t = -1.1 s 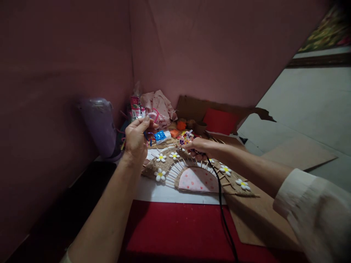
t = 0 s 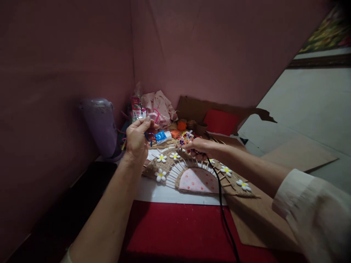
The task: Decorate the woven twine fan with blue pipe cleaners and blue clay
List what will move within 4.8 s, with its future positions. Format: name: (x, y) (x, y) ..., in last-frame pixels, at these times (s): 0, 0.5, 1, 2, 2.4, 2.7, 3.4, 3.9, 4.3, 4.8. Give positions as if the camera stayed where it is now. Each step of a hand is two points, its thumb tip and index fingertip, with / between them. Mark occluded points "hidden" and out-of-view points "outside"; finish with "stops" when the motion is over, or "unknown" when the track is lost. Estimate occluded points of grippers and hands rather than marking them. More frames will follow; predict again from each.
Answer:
floral-patterned hot glue gun: (186, 140) (188, 141) (192, 144) (207, 132) (263, 120) (272, 156) (282, 192) (289, 197) stops
thin blue pipe cleaner: (150, 137) (151, 137) (152, 138) (153, 139) (157, 141) (163, 141) (165, 142) (167, 138) (173, 123) (164, 140)
left hand: (153, 116)/(153, 123) (153, 117)/(153, 122) (153, 118)/(155, 122) (155, 118)/(155, 123) (159, 120)/(158, 124) (162, 122)/(164, 125) (164, 123)/(165, 125) (165, 118)/(167, 123) (171, 119)/(176, 124) (165, 143)/(166, 142)
right hand: (179, 147)/(189, 151) (181, 148)/(192, 152) (184, 151)/(194, 156) (197, 137)/(206, 142) (248, 124)/(246, 133) unknown

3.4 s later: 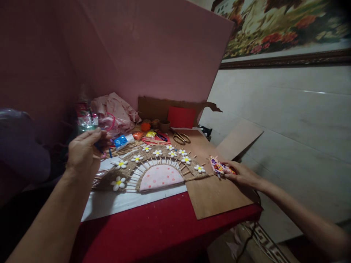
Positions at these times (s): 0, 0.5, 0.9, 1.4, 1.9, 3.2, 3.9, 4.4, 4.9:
thin blue pipe cleaner: (109, 150) (106, 147) (109, 130) (108, 148) (116, 157) (123, 161) (124, 162) (123, 162) (121, 167)
left hand: (103, 131)/(104, 132) (100, 126)/(103, 131) (106, 125)/(113, 130) (107, 152)/(110, 150) (112, 169)/(112, 160) (117, 171)/(115, 169) (114, 173)/(113, 169) unknown
right hand: (225, 173)/(218, 163) (193, 149)/(191, 147) (118, 159)/(112, 139) (117, 156)/(118, 155) (128, 158)/(130, 159) (134, 157)/(135, 158) stops

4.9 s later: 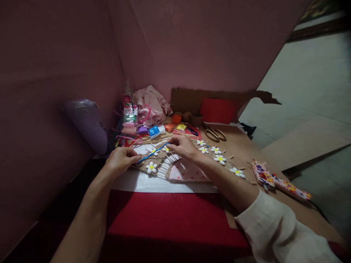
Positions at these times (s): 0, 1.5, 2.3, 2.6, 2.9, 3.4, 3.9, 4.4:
thin blue pipe cleaner: (154, 152) (154, 153) (156, 153) (157, 156) (157, 156) (158, 158) (160, 158) (162, 157)
left hand: (142, 158)/(138, 160) (143, 161)/(137, 164) (141, 160)/(148, 158) (139, 161)/(148, 158) (144, 159)/(154, 155) (147, 158)/(155, 156) (149, 158)/(155, 157) (153, 159)/(161, 157)
right hand: (167, 146)/(167, 147) (167, 146)/(167, 147) (168, 148)/(169, 149) (168, 151)/(171, 154) (170, 153)/(175, 157) (170, 154)/(176, 157) (170, 155)/(174, 157) (168, 151)/(171, 153)

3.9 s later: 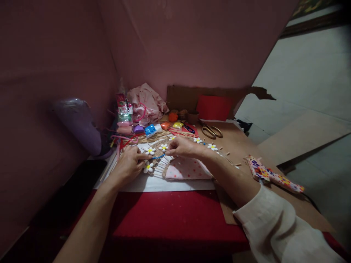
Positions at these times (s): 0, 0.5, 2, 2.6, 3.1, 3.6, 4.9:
left hand: (144, 158)/(151, 156) (148, 158)/(157, 156) (150, 156)/(156, 155) (151, 156)/(156, 156) (151, 157)/(157, 155) (150, 157)/(156, 155) (149, 148)/(153, 148)
right hand: (166, 154)/(170, 156) (164, 150)/(167, 151) (159, 147)/(154, 146) (157, 144)/(152, 144) (156, 144)/(151, 143) (155, 145)/(153, 145) (158, 141)/(157, 139)

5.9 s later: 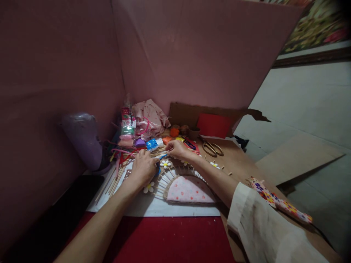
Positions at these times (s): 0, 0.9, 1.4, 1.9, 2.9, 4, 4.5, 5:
thin blue pipe cleaner: (159, 167) (164, 157) (164, 159) (165, 157) (165, 157) (158, 167) stops
left hand: (155, 162)/(158, 162) (159, 157)/(164, 157) (159, 158)/(164, 158) (160, 157)/(164, 158) (160, 158)/(164, 158) (153, 157)/(158, 159) (152, 158)/(157, 161) (155, 163)/(158, 166)
right hand: (168, 153)/(165, 151) (172, 151)/(167, 150) (174, 154)/(170, 154) (174, 157)/(169, 157) (173, 157)/(168, 158) (168, 158)/(161, 156) (165, 163)/(159, 163) (164, 168)/(160, 169)

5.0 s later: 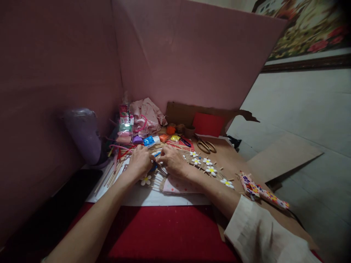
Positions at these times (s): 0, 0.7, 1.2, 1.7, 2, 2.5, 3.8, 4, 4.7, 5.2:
left hand: (152, 158)/(155, 161) (148, 154)/(154, 156) (134, 168)/(142, 165) (133, 176)/(139, 172) (132, 177)/(138, 173) (131, 177)/(137, 172) (165, 199)/(163, 212) (164, 198)/(157, 216) (162, 196)/(163, 198) (162, 187)/(162, 187)
right hand: (161, 162)/(156, 164) (163, 164)/(157, 165) (160, 163)/(155, 165) (160, 171)/(156, 172) (157, 173)/(153, 174) (172, 162)/(159, 157) (169, 200)/(161, 197) (171, 206)/(159, 202) (179, 182)/(174, 179) (172, 211)/(163, 215)

